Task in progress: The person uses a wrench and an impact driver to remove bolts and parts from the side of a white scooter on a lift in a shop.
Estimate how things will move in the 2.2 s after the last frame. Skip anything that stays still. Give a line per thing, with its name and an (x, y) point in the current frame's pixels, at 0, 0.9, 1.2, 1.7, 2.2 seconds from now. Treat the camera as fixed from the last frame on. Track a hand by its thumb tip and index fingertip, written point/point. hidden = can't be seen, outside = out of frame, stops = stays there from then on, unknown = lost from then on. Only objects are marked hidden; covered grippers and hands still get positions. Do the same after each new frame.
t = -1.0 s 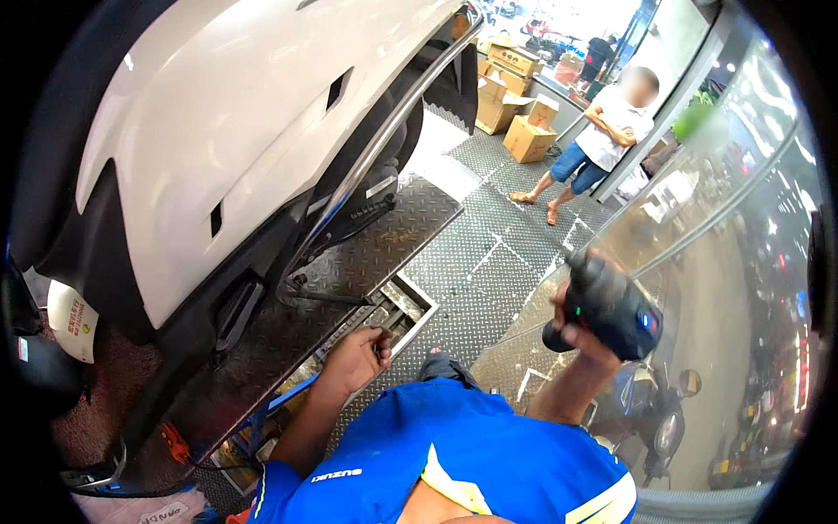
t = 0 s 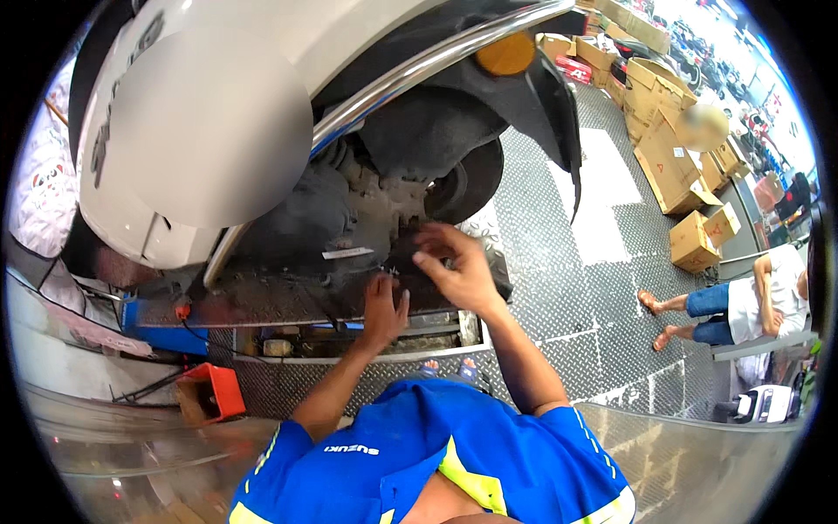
black plastic air filter cover: (299, 220) (299, 220) (280, 222) (317, 211) (506, 275)
left hand: (400, 292)/(392, 280) (225, 264)/(244, 246) (224, 268)/(247, 259) (265, 272)/(274, 266) (294, 247)/(308, 249)
right hand: (419, 261)/(422, 231) (344, 238)/(366, 198) (303, 190)/(319, 171) (411, 205)/(401, 216) (605, 279)/(581, 262)

